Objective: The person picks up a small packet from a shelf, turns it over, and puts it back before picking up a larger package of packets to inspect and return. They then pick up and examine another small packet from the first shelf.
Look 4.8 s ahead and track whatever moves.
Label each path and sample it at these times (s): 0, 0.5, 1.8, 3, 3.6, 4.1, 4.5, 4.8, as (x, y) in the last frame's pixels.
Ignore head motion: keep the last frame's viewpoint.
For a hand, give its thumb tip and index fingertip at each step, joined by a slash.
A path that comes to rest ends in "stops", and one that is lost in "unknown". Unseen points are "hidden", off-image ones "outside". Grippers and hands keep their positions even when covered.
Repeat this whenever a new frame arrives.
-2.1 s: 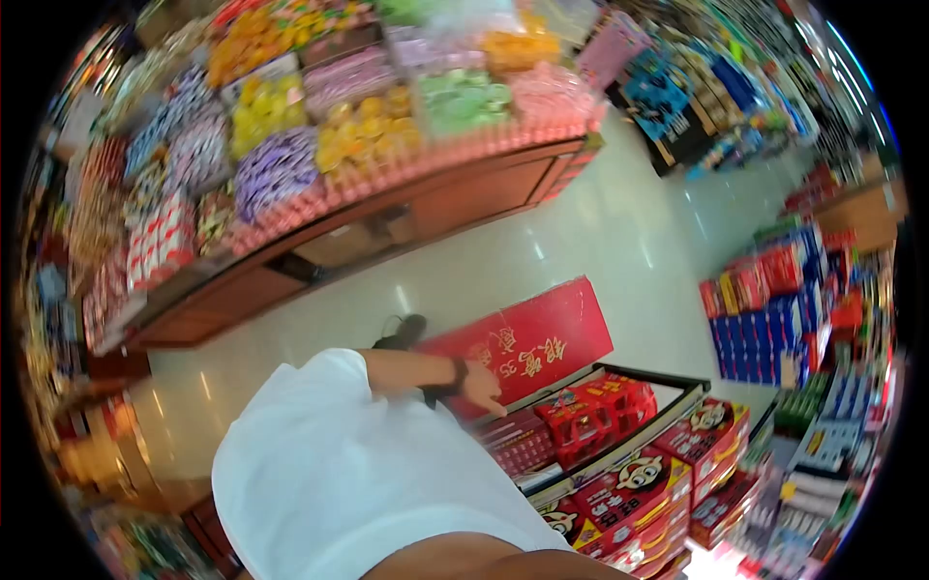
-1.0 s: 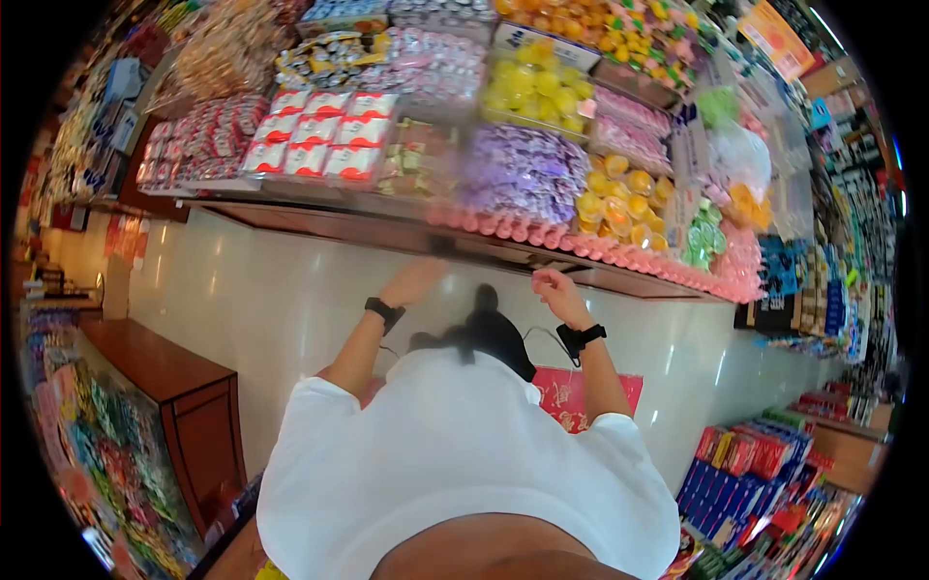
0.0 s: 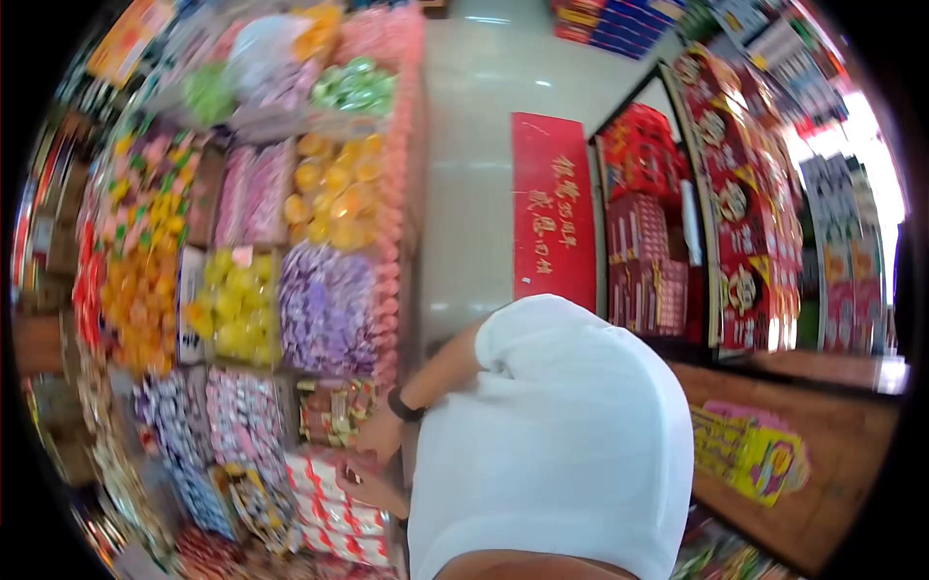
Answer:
small red and white snack packet: hidden hidden (797, 150) (807, 160) (802, 156) (753, 91) (650, 76) (547, 141)
left hand: (346, 460)/(339, 460) (386, 418)/(371, 407) (670, 119)/(664, 103) (772, 165)/(773, 159) (770, 161)/(771, 156) (724, 114)/(719, 88) (639, 92)/(623, 78) (533, 155)/(512, 148)
right hand: (383, 466)/(376, 458) (401, 428)/(386, 416) (731, 150)/(733, 147) (778, 169)/(779, 172) (774, 175)/(770, 173) (734, 119)/(732, 119) (628, 99)/(623, 95) (535, 138)/(527, 131)

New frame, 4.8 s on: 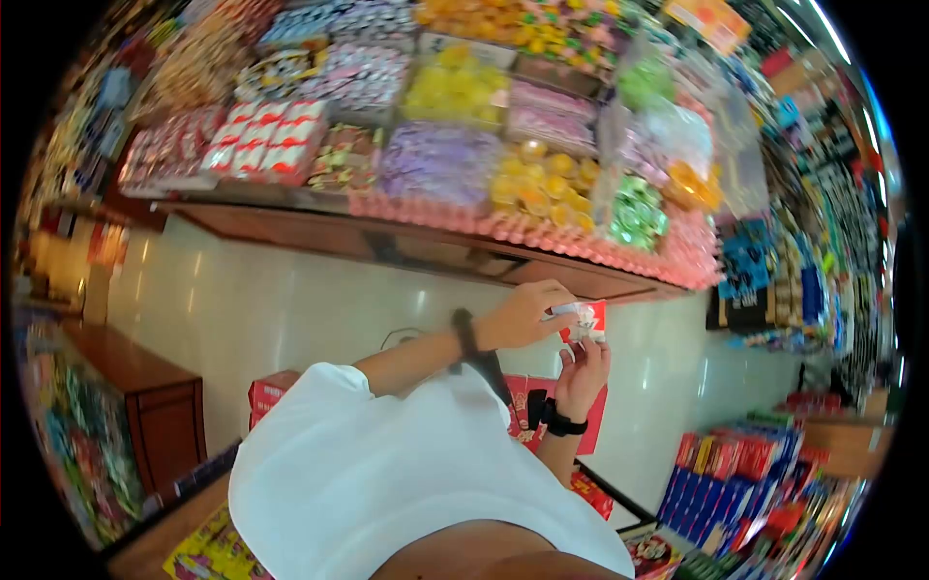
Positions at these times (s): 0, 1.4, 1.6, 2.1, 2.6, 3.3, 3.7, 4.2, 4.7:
small red and white snack packet: (584, 322) (300, 118) (295, 129) stops
left hand: (570, 321)/(576, 304) (278, 114)/(279, 109) (281, 112)/(283, 109) (286, 111)/(290, 103) (337, 147)/(345, 139) (475, 383)/(489, 378) (556, 468)/(566, 465) (596, 516)/(601, 514) outside
right hand: (585, 341)/(592, 335) (309, 117)/(311, 116) (303, 107)/(307, 107) (306, 109)/(312, 108) (364, 148)/(365, 146) (515, 487)/(518, 479) (530, 572)/(533, 568) outside outside

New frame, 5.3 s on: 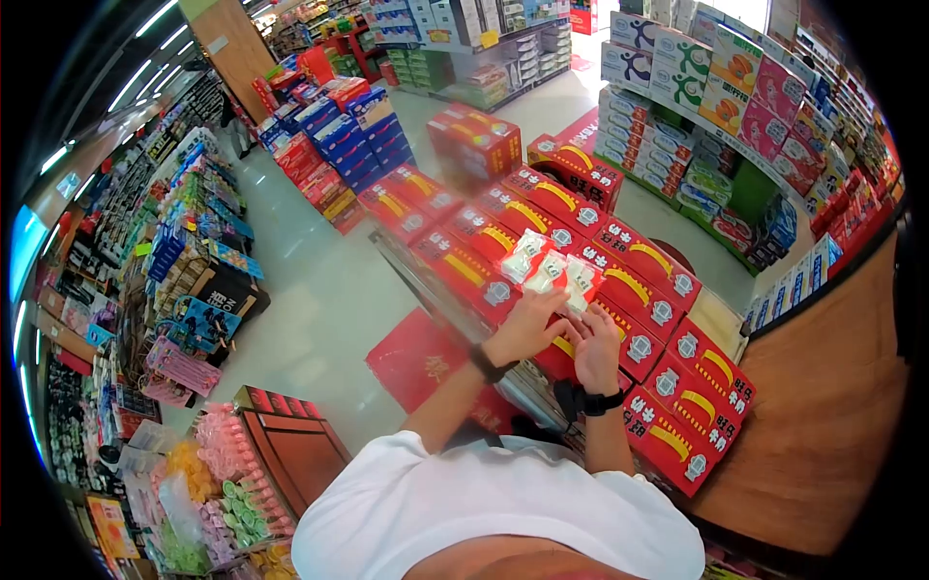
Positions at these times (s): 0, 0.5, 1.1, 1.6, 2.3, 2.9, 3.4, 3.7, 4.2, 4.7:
small red and white snack packet: (579, 284) (576, 290) (363, 395) outside outside outside outside outside stops
left hand: (563, 324)/(566, 295) (560, 336)/(565, 312) (354, 435)/(341, 416) outside outside outside outside outside outside outside
right hand: (587, 311)/(589, 300) (573, 315)/(575, 310) (381, 430)/(378, 427) outside outside outside outside outside outside outside

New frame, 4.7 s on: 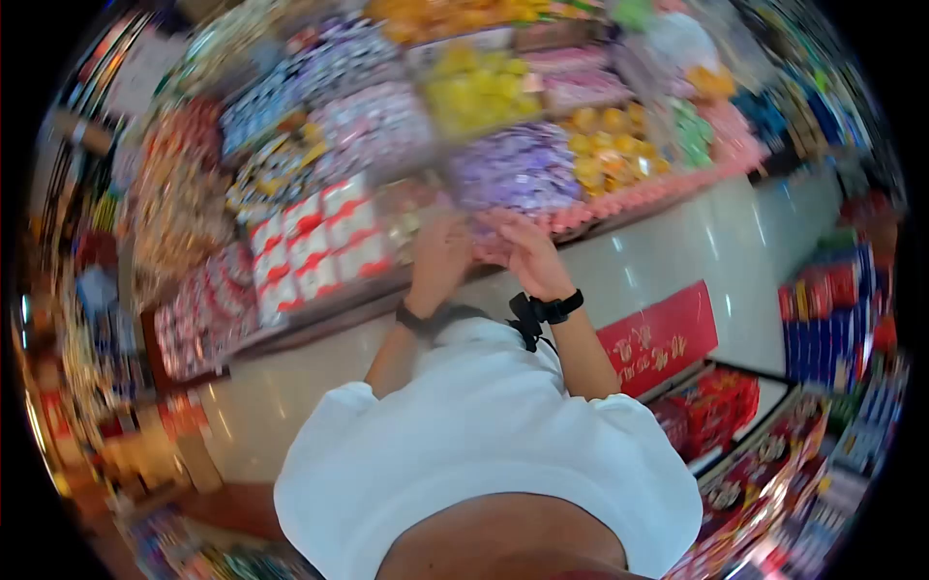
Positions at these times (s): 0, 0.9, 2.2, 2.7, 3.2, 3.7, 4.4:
small red and white snack packet: (764, 511) (764, 511) (764, 511) (763, 507) (782, 469) (795, 357) (634, 254)
left hand: (464, 237)/(458, 220) (741, 352)/(743, 354) (780, 488)/(783, 492) (775, 500)/(776, 500) (803, 468)/(805, 468) (803, 361)/(809, 350) (653, 293)/(642, 281)
right hand: (506, 227)/(491, 213) (753, 358)/(749, 349) (777, 501)/(765, 513) (772, 504)/(764, 511) (782, 468)/(779, 472) (802, 373)/(803, 370) (667, 281)/(660, 262)

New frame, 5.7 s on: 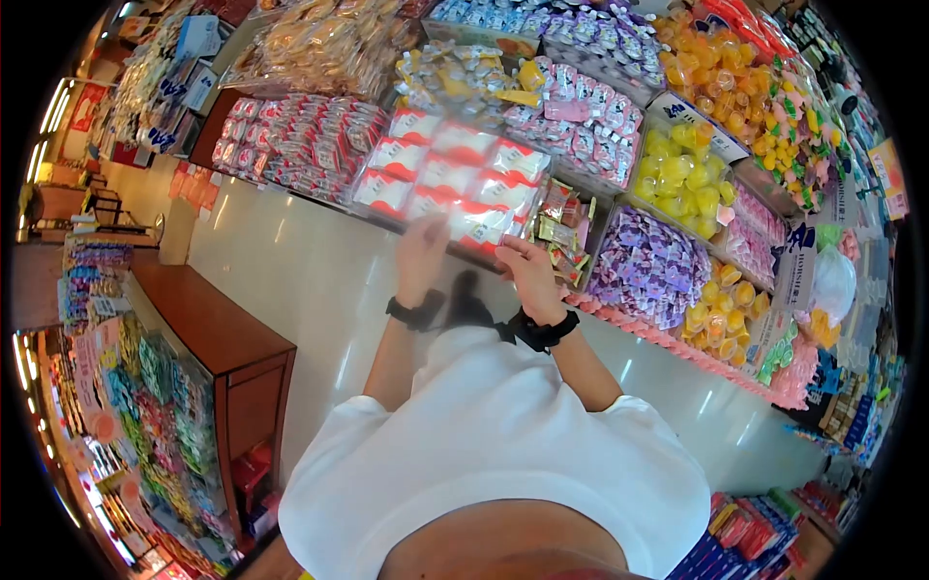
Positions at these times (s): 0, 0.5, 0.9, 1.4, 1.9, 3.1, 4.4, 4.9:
small red and white snack packet: (478, 228) (457, 179) stops
left hand: (447, 228)/(441, 216) (424, 177)/(425, 163) (426, 176)/(429, 163) (533, 249)/(538, 234) (645, 435)/(655, 429) (679, 536)/(681, 533) outside outside
right hand: (499, 251)/(496, 242) (455, 194)/(470, 185) (453, 200)/(471, 188) (548, 280)/(552, 265) (659, 457)/(663, 446) outside outside outside

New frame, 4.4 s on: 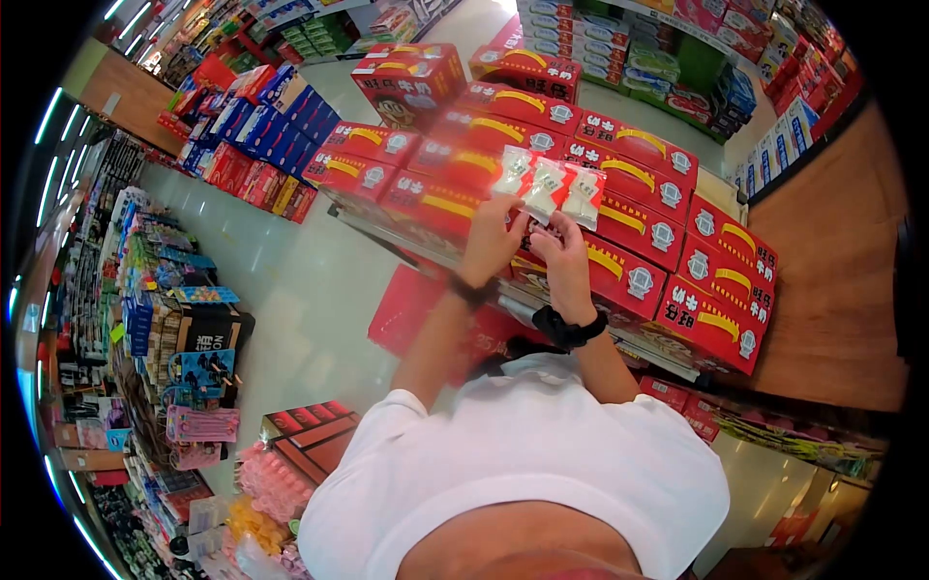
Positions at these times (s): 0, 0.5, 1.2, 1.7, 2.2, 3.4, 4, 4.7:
small red and white snack packet: (544, 190) (477, 227) (330, 540) outside outside outside stops
left hand: (523, 215)/(520, 202) (474, 249)/(471, 239) (361, 508)/(346, 498) outside outside outside outside outside
right hand: (537, 234)/(552, 212) (497, 240)/(498, 240) (356, 506)/(359, 501) outside outside outside outside outside

